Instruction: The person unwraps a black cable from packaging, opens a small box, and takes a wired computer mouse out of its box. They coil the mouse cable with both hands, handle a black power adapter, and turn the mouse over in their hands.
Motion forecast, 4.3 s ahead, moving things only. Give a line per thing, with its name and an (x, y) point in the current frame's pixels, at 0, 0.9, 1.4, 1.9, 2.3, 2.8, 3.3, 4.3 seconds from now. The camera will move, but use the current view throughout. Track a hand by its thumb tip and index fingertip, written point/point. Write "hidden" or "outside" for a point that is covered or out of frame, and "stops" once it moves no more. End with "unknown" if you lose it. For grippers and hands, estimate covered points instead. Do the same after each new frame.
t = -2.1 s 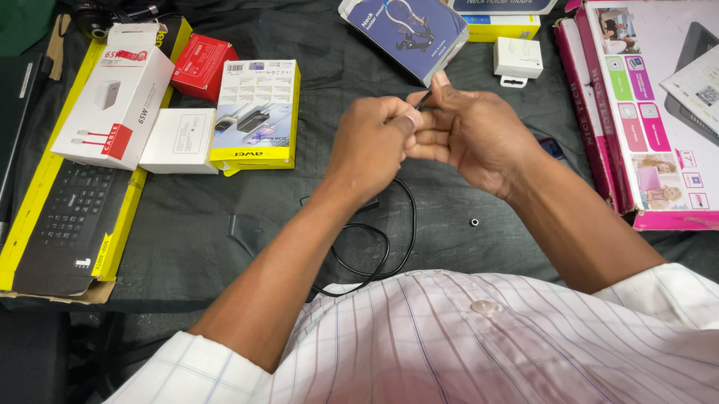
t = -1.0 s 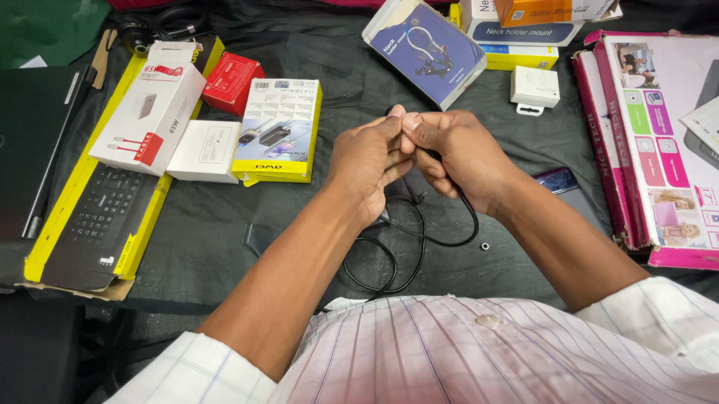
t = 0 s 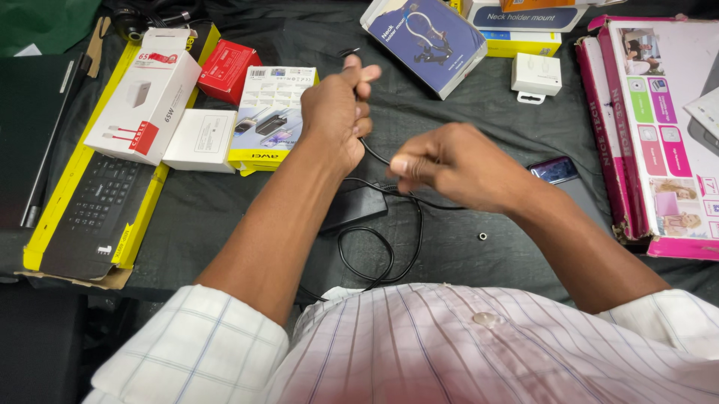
left hand: (354, 54)/(375, 72) (384, 85)/(374, 87) (437, 91)/(437, 113) (455, 147)/(429, 148) (443, 105)/(427, 103) (457, 99)/(462, 108) (466, 78)/(467, 94) (474, 72)/(467, 75)
right hand: (386, 163)/(389, 175) (431, 133)/(417, 157) (490, 48)/(455, 58) (482, 148)/(449, 132) (453, 148)/(419, 131) (476, 101)/(454, 135) (487, 83)/(452, 117) (495, 89)/(461, 123)

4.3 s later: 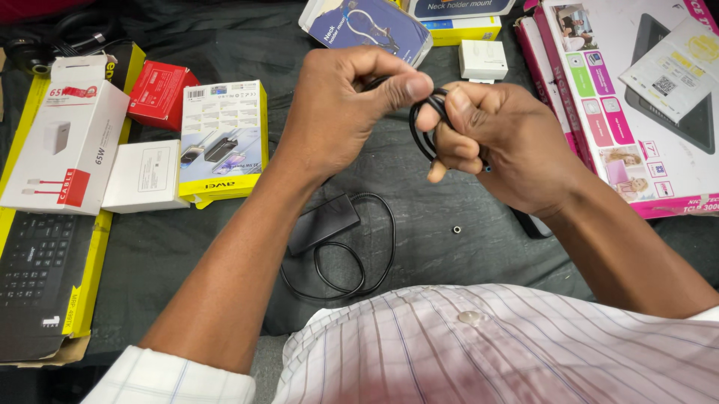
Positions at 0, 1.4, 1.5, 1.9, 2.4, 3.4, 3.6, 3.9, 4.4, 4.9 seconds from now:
black power adapter with cable: (322, 223) (361, 220) (312, 225) (312, 228) (330, 224) (320, 222) (334, 216) (302, 228) (302, 219) (414, 141)
left hand: (429, 79)/(423, 80) (408, 74)/(427, 87) (427, 108)/(444, 115) (478, 145)/(458, 158) (433, 89)/(420, 113) (426, 81)/(406, 99) (416, 60)/(415, 92) (417, 114)/(429, 146) (420, 163)/(401, 187) (422, 95)/(407, 98)
right hand: (452, 93)/(424, 130) (493, 50)/(479, 65) (520, 41)/(508, 51) (465, 101)/(460, 115) (523, 74)/(494, 100) (441, 122)/(419, 157) (490, 82)/(455, 113) (521, 38)/(517, 43) (497, 58)/(482, 63) (451, 100)/(430, 137)

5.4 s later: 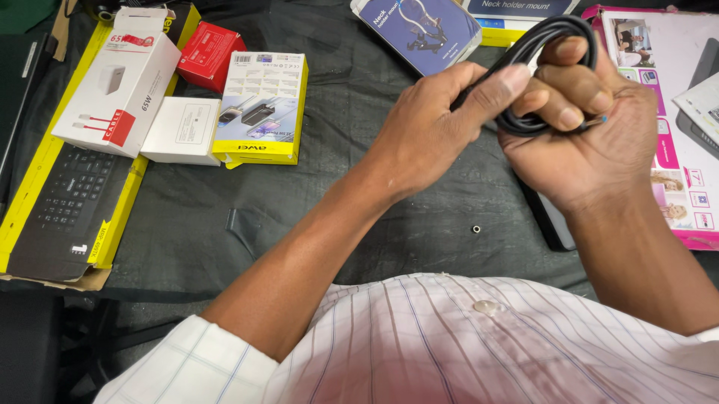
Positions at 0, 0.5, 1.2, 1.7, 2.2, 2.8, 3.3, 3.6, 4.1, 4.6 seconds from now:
black power adapter with cable: (511, 73) (447, 187) (444, 119) (384, 177) (404, 155) (413, 150) (429, 145) (431, 148) (415, 133) (429, 165)
left hand: (516, 75)/(492, 124) (501, 56)/(494, 70) (442, 101)/(423, 92) (430, 78)/(418, 98) (434, 56)/(435, 88) (437, 52)/(439, 78) (449, 25)/(465, 52) (443, 29)/(460, 51) outside/(433, 41) (456, 40)/(486, 6)
right hand: (587, 34)/(585, 67) (586, 11)/(576, 44) (529, 24)/(515, 45) (456, 73)/(452, 60) (463, 85)/(466, 78) (475, 77)/(489, 69) (493, 44)/(518, 45) (543, 14)/(496, 29) (493, 90)/(499, 104) (496, 95)/(488, 90)

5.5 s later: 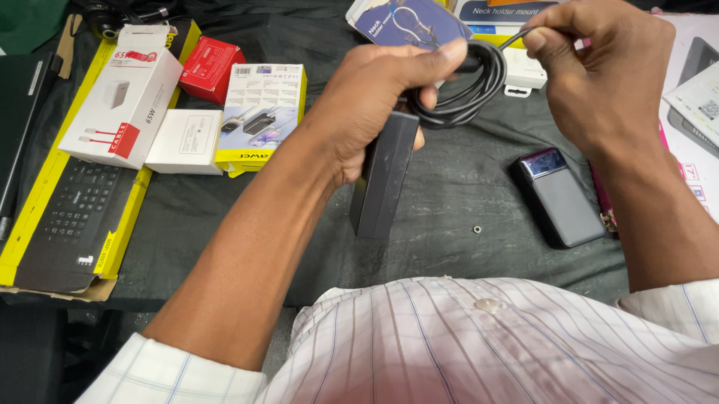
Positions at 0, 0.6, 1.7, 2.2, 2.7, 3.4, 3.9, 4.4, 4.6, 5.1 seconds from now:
black power adapter with cable: (384, 175) (392, 197) (397, 219) (397, 173) (427, 165) (491, 122) (485, 113) (510, 16) outside (485, 19)
blue and white neck holder mount box: (408, 25) (408, 25) (408, 25) (408, 25) (408, 25) outside outside outside outside outside
left hand: (449, 54)/(451, 83) (435, 72)/(432, 97) (436, 160)/(430, 165) (423, 100)/(421, 118) (426, 104)/(418, 107) outside outside (429, 38)/(423, 17) (454, 67)/(446, 44) (465, 75)/(440, 63)
right hand: (545, 39)/(534, 38) (452, 79)/(455, 89) (447, 146)/(461, 124) (446, 105)/(447, 106) (438, 97)/(439, 100) (486, 81)/(485, 83) (483, 69)/(481, 71) outside outside (480, 18)/outside

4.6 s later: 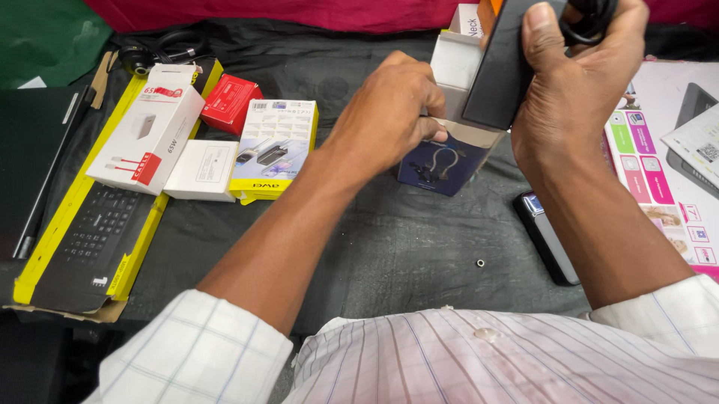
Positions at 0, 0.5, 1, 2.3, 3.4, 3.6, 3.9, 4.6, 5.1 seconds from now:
black power adapter with cable: (501, 65) (473, 101) (480, 105) (495, 110) (497, 116) (496, 118) (487, 121) (491, 114) (479, 112)
blue and white neck holder mount box: (449, 148) (450, 159) (459, 161) (474, 145) (469, 159) (472, 154) (462, 156) (469, 155) (469, 150)
left hand: (447, 136)/(439, 116) (457, 143)/(434, 132) (469, 138)/(432, 107) (482, 107)/(464, 93) (476, 119)/(471, 96) (465, 117)/(458, 116) (477, 115)/(455, 79) (467, 105)/(458, 82) (457, 103)/(427, 82)
right hand: (532, 17)/outside (469, 99)/(498, 74) (466, 126)/(484, 91) (525, 111)/(500, 91) (493, 135)/(519, 106) (503, 115)/(526, 106) (495, 127)/(523, 118) (507, 125)/(522, 109) (525, 99)/(530, 83)

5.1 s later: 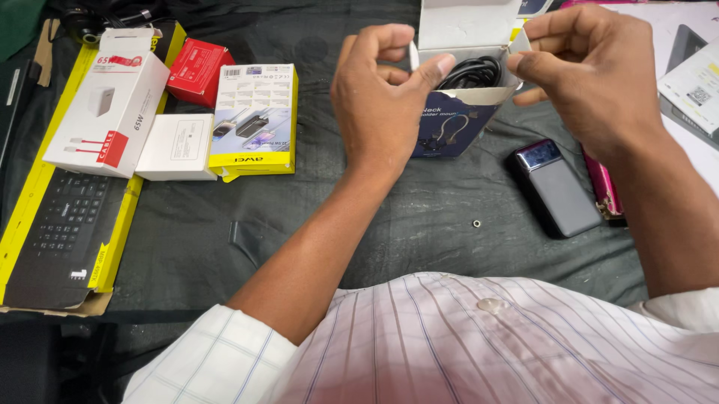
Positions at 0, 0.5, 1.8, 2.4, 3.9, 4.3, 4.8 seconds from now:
blue and white neck holder mount box: (458, 114) (454, 114) (461, 111) (414, 201) outside stops
orange and white mouse box: hidden hidden hidden outside outside outside (497, 54)
left hand: (446, 62)/(412, 40) (458, 70)/outside (462, 138)/(404, 63) (405, 197)/(406, 198) (468, 65)/(458, 70) outside (468, 62)/(435, 73)
right hand: (518, 55)/(522, 37) (492, 66)/(516, 55) (538, 85)/(516, 59) (426, 176)/(416, 166) (539, 57)/(533, 58) outside (514, 65)/(512, 81)

